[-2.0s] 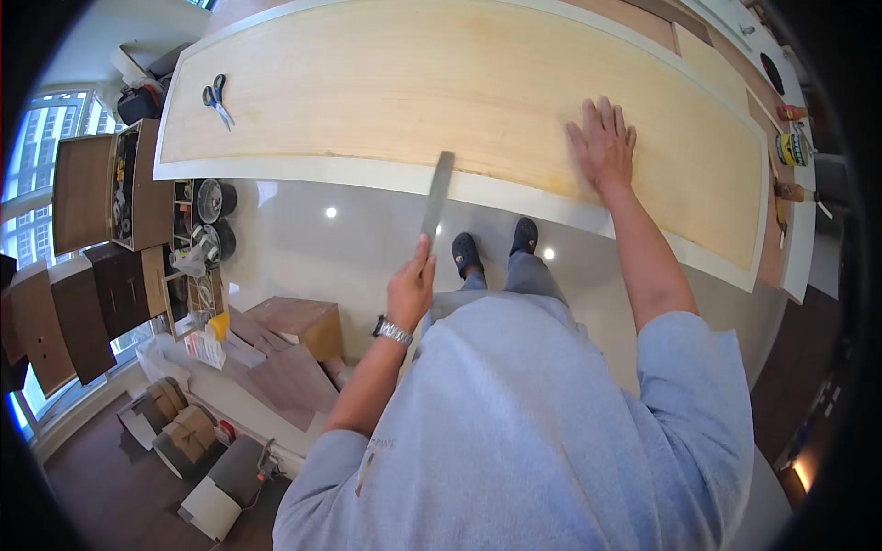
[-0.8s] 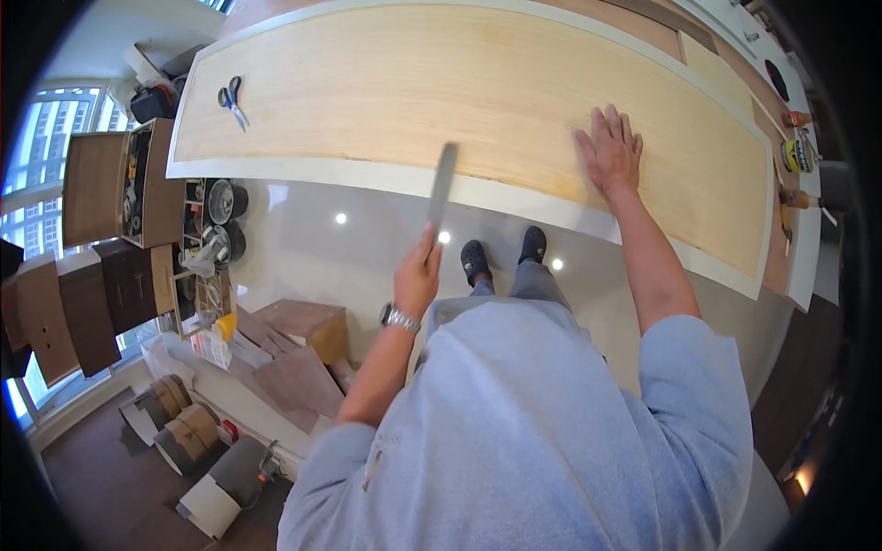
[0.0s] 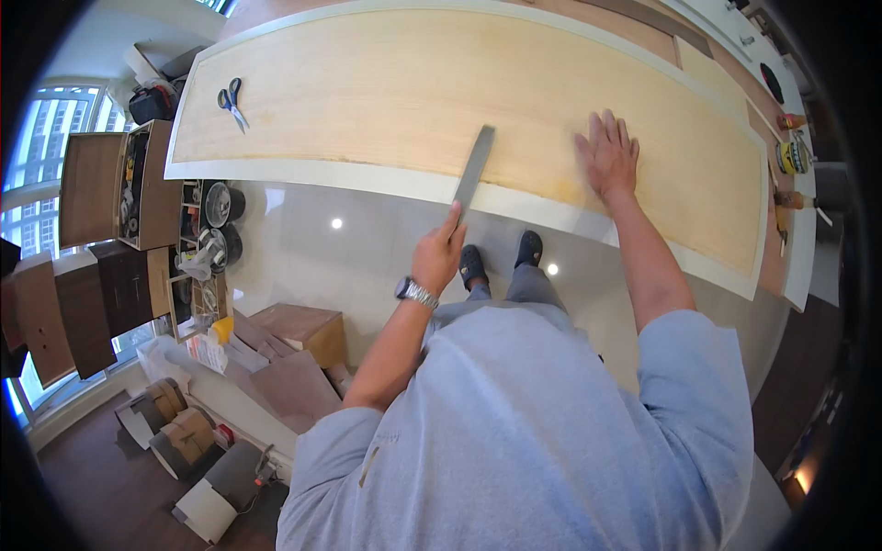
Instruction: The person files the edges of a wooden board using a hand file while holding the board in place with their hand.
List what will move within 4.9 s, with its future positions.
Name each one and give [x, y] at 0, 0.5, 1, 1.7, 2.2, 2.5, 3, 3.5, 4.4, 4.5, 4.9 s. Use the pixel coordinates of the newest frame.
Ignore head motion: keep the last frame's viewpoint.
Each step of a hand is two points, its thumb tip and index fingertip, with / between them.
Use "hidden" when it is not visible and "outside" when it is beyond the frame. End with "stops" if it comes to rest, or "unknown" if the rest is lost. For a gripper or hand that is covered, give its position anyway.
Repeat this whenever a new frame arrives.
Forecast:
flat metal hand file: [466, 190] [447, 196] [445, 214] [343, 326] [417, 264] [469, 248] [481, 247] [476, 237] [470, 225] [466, 227] [457, 230]
left hand: [461, 231]/[455, 202] [445, 236]/[439, 208] [442, 261]/[416, 231] [367, 344]/[354, 330] [425, 301]/[405, 273] [463, 290]/[459, 260] [478, 286]/[474, 257] [476, 279]/[468, 250] [469, 266]/[461, 237] [467, 268]/[458, 240] [458, 271]/[450, 241]

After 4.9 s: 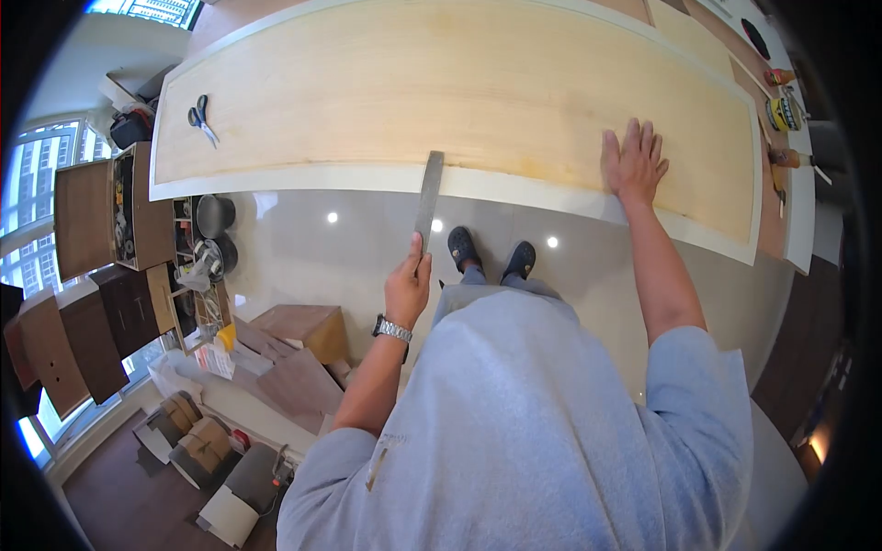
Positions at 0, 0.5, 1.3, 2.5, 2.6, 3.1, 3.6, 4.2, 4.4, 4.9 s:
flat metal hand file: [425, 218] [430, 201] [443, 210] [484, 178] [454, 204] [484, 219] [488, 221] [525, 205] [530, 197] [501, 203]
left hand: [430, 258]/[417, 230] [436, 244]/[426, 215] [449, 251]/[436, 223] [485, 221]/[473, 190] [461, 249]/[446, 220] [487, 263]/[478, 233] [490, 265]/[481, 236] [521, 248]/[517, 219] [523, 238]/[520, 208] [498, 248]/[488, 217]

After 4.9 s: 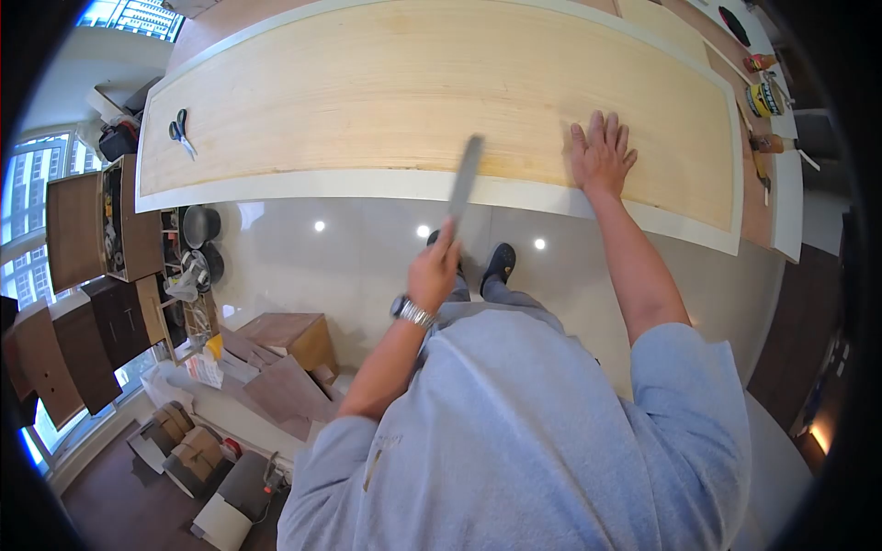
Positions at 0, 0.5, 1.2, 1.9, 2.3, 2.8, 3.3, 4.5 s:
flat metal hand file: [459, 202] [426, 218] [449, 172] [413, 204] [415, 196] [429, 174] [302, 302] [561, 232]
left hand: [458, 247]/[446, 217] [432, 261]/[422, 232] [450, 215]/[442, 186] [420, 245]/[408, 217] [417, 238]/[407, 211] [430, 216]/[421, 186] [314, 321]/[292, 306] [447, 220]/[428, 173]

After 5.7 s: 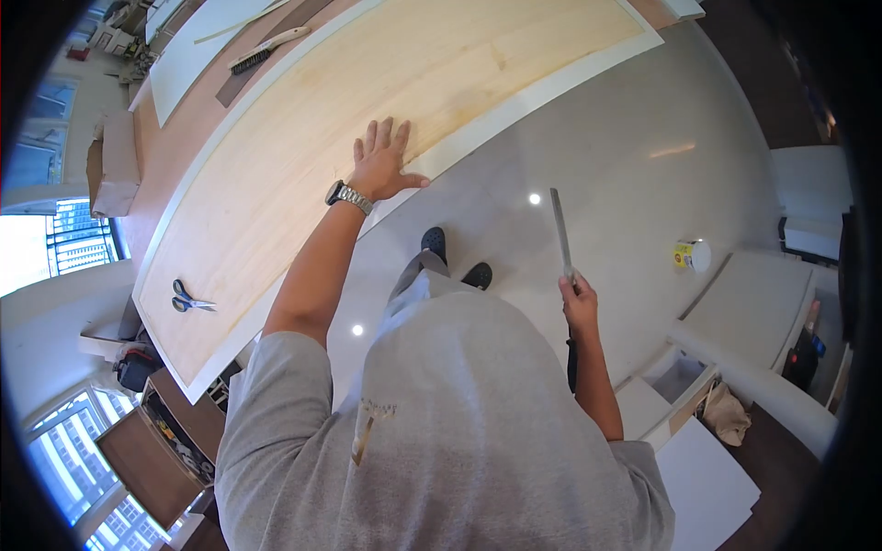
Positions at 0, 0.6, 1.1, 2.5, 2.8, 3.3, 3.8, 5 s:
flat metal hand file: [568, 269] [525, 250] [505, 259] [477, 157] [484, 198] [483, 178] [482, 161] [454, 183]
left hand: [426, 186]/[406, 123] [410, 202]/[419, 144] [426, 156]/[418, 109] [423, 194]/[410, 121] [422, 195]/[406, 119] unknown
right hand: [561, 279]/[563, 271] [510, 277]/[529, 252] [489, 282]/[514, 267] [474, 190]/[481, 171] [481, 229]/[488, 209] [481, 207]/[487, 187] [481, 193]/[486, 173] [453, 215]/[458, 191]

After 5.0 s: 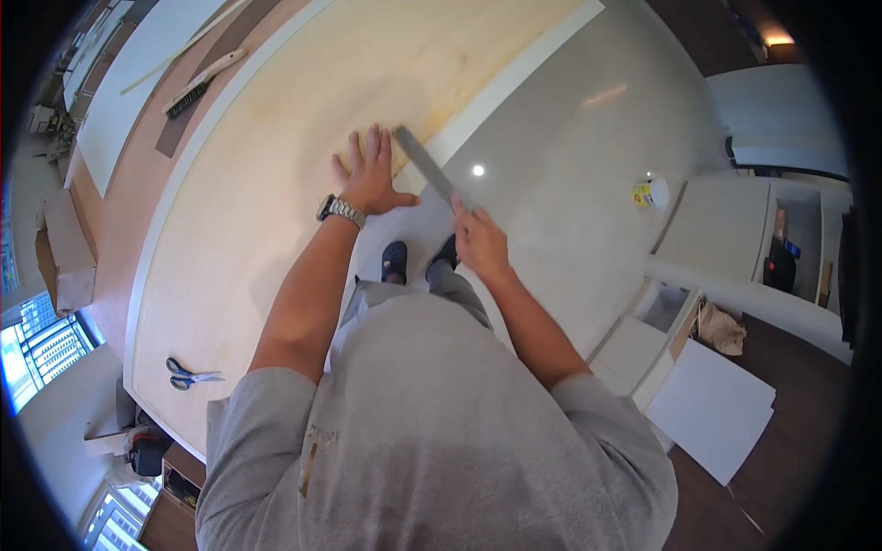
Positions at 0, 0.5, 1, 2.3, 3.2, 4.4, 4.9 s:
flat metal hand file: [445, 187] [435, 152] [441, 173] [462, 160] [452, 178] [457, 175] [443, 160]
right hand: [451, 219]/[450, 195] [443, 189]/[443, 164] [448, 207]/[447, 185] [469, 194]/[468, 173] [460, 205]/[456, 183] [463, 199]/[460, 177] [454, 190]/[452, 166]

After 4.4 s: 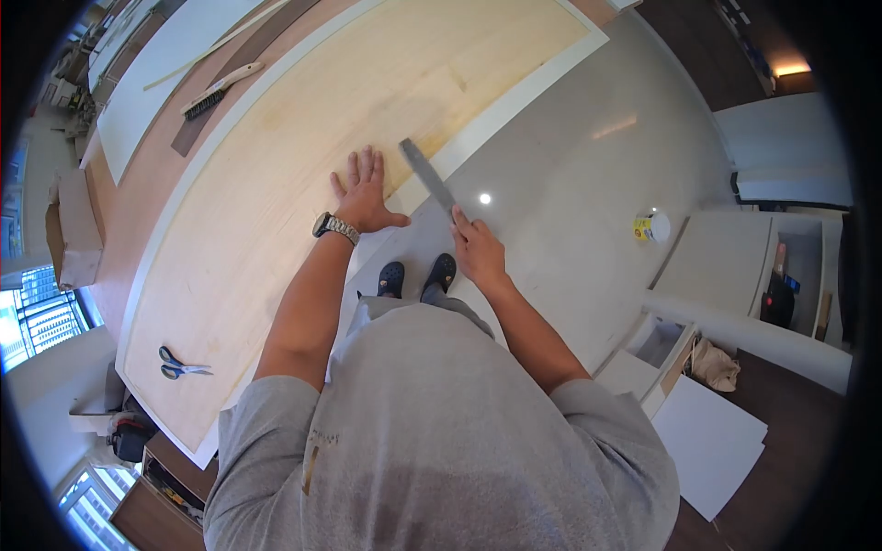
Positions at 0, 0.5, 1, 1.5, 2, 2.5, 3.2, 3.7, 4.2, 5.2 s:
flat metal hand file: [448, 200] [435, 185] [452, 165] [435, 182] [493, 147] [473, 144] [484, 176] [485, 149] [486, 129] [473, 187]
right hand: [452, 223]/[451, 202] [444, 215]/[444, 191] [455, 200]/[455, 178] [442, 221]/[442, 198] [492, 177]/[495, 159] [477, 175]/[477, 154] [491, 203]/[489, 184] [492, 180]/[491, 161] [491, 163]/[489, 142] [483, 213]/[480, 193]

